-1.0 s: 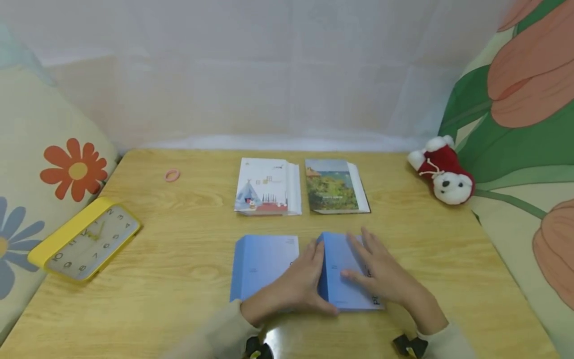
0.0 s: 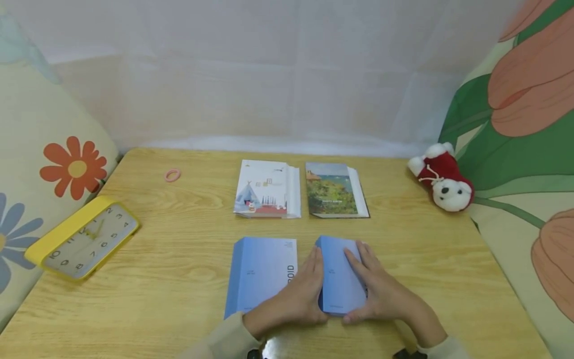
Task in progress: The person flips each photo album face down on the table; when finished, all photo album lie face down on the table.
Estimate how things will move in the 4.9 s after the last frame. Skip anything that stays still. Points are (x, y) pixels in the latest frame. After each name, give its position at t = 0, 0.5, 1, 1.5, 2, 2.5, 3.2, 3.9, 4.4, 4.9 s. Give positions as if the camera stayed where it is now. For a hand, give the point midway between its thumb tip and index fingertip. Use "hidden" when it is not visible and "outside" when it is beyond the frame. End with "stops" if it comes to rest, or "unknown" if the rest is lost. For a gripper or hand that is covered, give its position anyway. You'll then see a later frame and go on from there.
blue Polaroid photo album: (346, 275) (347, 272) (344, 265) (349, 263) (348, 262) (354, 263) (356, 267) stops
left hand: (307, 278) (318, 271) (327, 274) (329, 267) (329, 272) (329, 276) (325, 278) (302, 266) (230, 281) (229, 284)
right hand: (325, 277) (326, 239) (328, 223) (331, 223) (331, 220) (324, 228) (351, 240) (323, 228) (255, 249) (252, 254)

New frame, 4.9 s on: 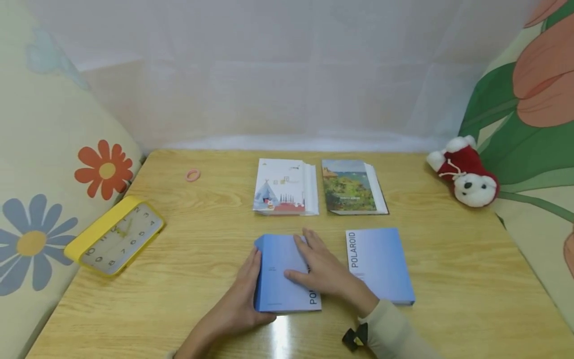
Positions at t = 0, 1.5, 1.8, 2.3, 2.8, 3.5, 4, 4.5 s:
blue Polaroid photo album: (288, 273) (292, 254) (292, 254) (303, 252) (300, 256) (293, 261) (297, 265) (297, 265)
left hand: (250, 279) (270, 260) (278, 268) (281, 266) (273, 270) (264, 277) (306, 199) (316, 198)
right hand: (271, 251) (277, 218) (278, 217) (289, 217) (292, 230) (292, 246) (336, 177) (341, 168)

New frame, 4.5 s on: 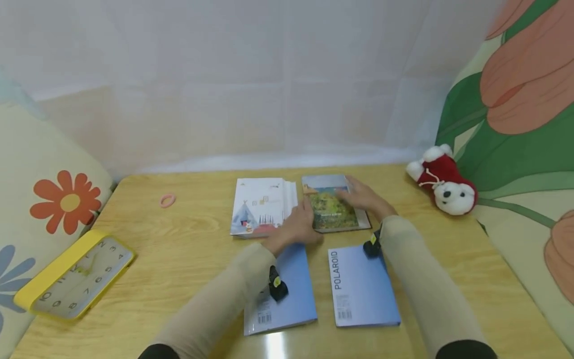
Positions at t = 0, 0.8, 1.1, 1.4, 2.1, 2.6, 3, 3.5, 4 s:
left hand: (298, 214) (293, 208) (302, 198) (312, 196) (320, 198) (323, 209) (311, 215) (311, 219) (306, 222)
right hand: (322, 182) (309, 181) (304, 173) (304, 168) (313, 164) (314, 159) (321, 173) (325, 192) (321, 192)

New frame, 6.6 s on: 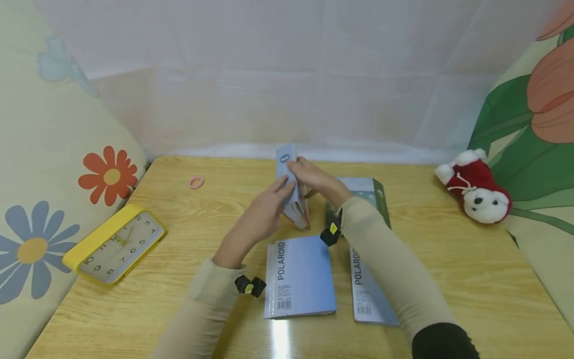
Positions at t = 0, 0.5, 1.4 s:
white illustrated photo album: (291, 185) (293, 184) (287, 198)
left hand: (269, 193) (286, 201) (262, 212)
right hand: (274, 159) (277, 160) (281, 188)

